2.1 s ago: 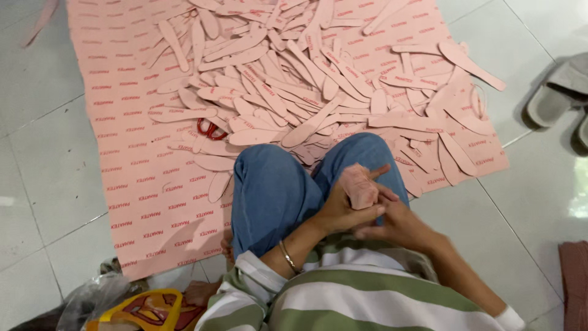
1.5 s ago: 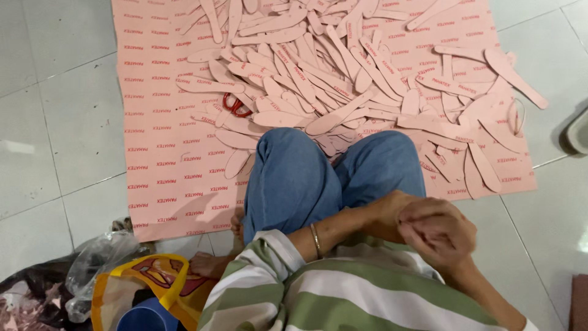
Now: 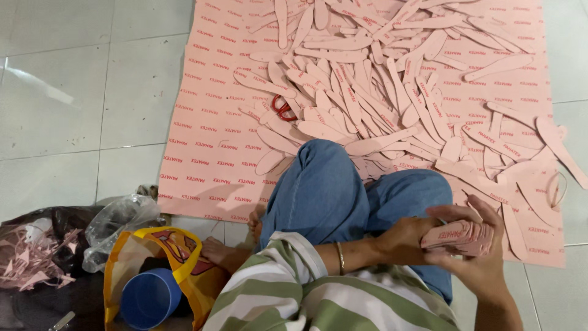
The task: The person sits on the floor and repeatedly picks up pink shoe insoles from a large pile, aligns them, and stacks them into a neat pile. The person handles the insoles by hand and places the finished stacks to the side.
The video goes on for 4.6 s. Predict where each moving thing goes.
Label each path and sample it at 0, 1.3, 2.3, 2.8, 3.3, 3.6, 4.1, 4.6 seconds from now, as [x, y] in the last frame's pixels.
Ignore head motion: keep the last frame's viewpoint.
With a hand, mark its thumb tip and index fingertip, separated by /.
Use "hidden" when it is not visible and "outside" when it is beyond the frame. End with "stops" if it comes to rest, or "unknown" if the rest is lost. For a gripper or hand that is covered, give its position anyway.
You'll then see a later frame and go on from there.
thick stack of pink insoles: [457, 236] [445, 247] [449, 242] [400, 198] [438, 224] [468, 271] [444, 256] [434, 215]
left hand: [446, 260]/[458, 227] [444, 270]/[450, 232] [442, 257]/[443, 233] [421, 216]/[418, 201] [438, 251]/[437, 232] [441, 275]/[448, 257] [437, 275]/[444, 252] [441, 244]/[430, 222]
right hand: [429, 255]/[467, 208] [453, 226]/[464, 227] [464, 280]/[481, 215] [432, 271]/[447, 243] [436, 293]/[446, 253] [462, 289]/[490, 246] [481, 305]/[478, 229] [436, 236]/[442, 227]

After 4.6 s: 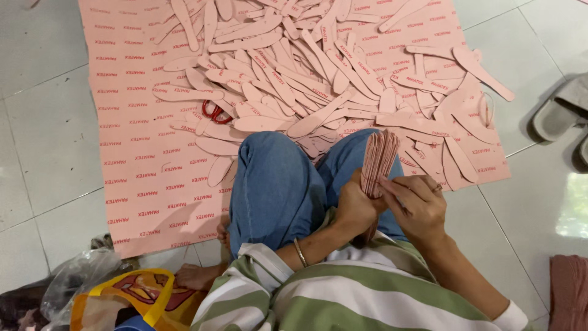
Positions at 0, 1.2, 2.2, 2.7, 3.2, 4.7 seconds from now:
thick stack of pink insoles: [378, 170] [405, 203] [411, 192] [456, 229] [451, 231] [454, 240]
left hand: [392, 194]/[378, 177] [396, 207]/[391, 192] [389, 228]/[388, 196] [384, 213]/[384, 181] [385, 204]/[391, 189] [236, 281]/[263, 237]
right hand: [383, 189]/[384, 179] [394, 223]/[406, 183] [382, 195]/[394, 178] [440, 215]/[459, 194] [440, 250]/[465, 229] [446, 259]/[468, 242]

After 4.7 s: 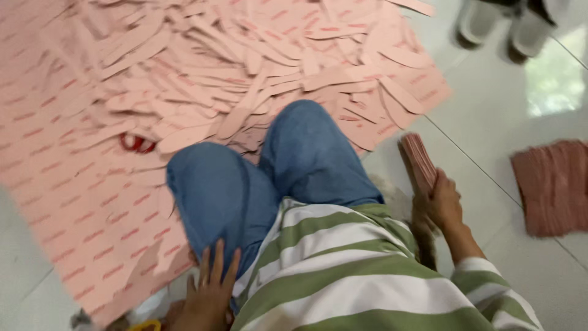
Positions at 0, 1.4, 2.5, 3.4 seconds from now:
thick stack of pink insoles: [424, 172] [512, 194] hidden hidden
left hand: [227, 298]/[238, 245] [243, 276]/[241, 249] [259, 267]/[259, 251] [267, 270]/[265, 253]
right hand: [423, 192]/[437, 169] [476, 156]/[504, 134] [345, 65]/[366, 52] [350, 60]/[359, 56]

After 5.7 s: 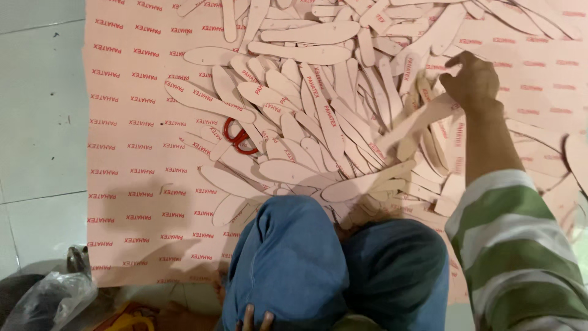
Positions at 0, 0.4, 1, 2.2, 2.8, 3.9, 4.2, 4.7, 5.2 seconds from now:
small bunch of pink insoles: [418, 122] [409, 114] [416, 184] outside [399, 270] [393, 248] [388, 243] [371, 233] [371, 231]
left hand: [288, 322]/[285, 318] [286, 330]/[283, 324] [284, 324]/[289, 314] outside [400, 267]/[407, 247] [392, 240]/[397, 226] [388, 238]/[389, 223] [361, 211]/[386, 219] [363, 212]/[385, 220]
right hand: [436, 71]/[447, 57] [420, 51]/[435, 35] [419, 136]/[435, 134] [518, 278]/[514, 266] [423, 225]/[427, 215] [424, 268]/[412, 265] [422, 267]/[407, 253] [446, 262]/[435, 240] [445, 267]/[440, 255]

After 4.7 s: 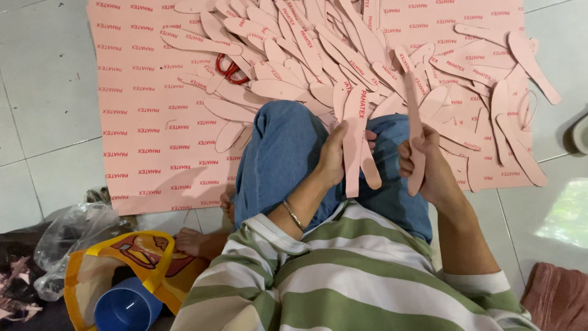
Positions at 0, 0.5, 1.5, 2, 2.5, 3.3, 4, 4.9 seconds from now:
small bunch of pink insoles: [356, 143] [357, 142] [366, 136] [396, 113] [397, 132] [373, 125] [371, 122] [356, 131]
left hand: [344, 122]/[368, 128] [347, 124]/[367, 131] [369, 139]/[375, 138] [385, 122]/[398, 113] [384, 108]/[395, 107] [360, 125]/[367, 123] [358, 127]/[366, 126] [346, 128]/[360, 119]
right hand: [420, 142]/[410, 130] [423, 154]/[418, 149] [367, 167]/[382, 151] [392, 134]/[405, 131] [402, 124]/[409, 120] [417, 148]/[419, 129] [416, 155]/[417, 136] [477, 161]/[476, 157]

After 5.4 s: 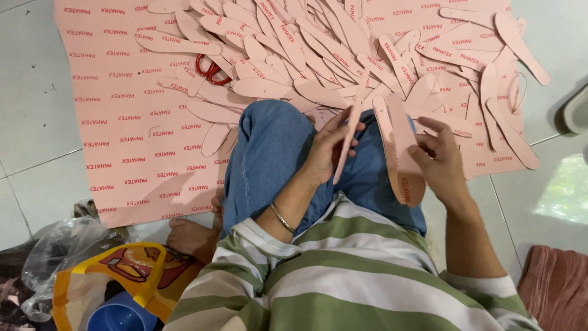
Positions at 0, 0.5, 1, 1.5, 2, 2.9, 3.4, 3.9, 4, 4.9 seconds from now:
small bunch of pink insoles: [350, 129] [361, 124] [338, 135] [329, 142] [356, 157] [359, 141] [360, 141] [362, 141] [361, 141] [353, 140]
left hand: [346, 130]/[353, 112] [360, 146]/[355, 110] [348, 151]/[361, 124] [341, 128]/[352, 130] [356, 138]/[370, 142] [362, 139]/[367, 129] [348, 131]/[353, 131] [346, 135]/[357, 134] [352, 137]/[362, 132] [366, 141]/[367, 132]
right hand: [414, 149]/[419, 125] [398, 146]/[403, 132] [388, 154]/[399, 130] [393, 166]/[397, 141] [375, 165]/[353, 164] [386, 150]/[383, 139] [390, 148]/[387, 138] [391, 147]/[390, 135] [391, 147]/[390, 133] [360, 166]/[384, 139]

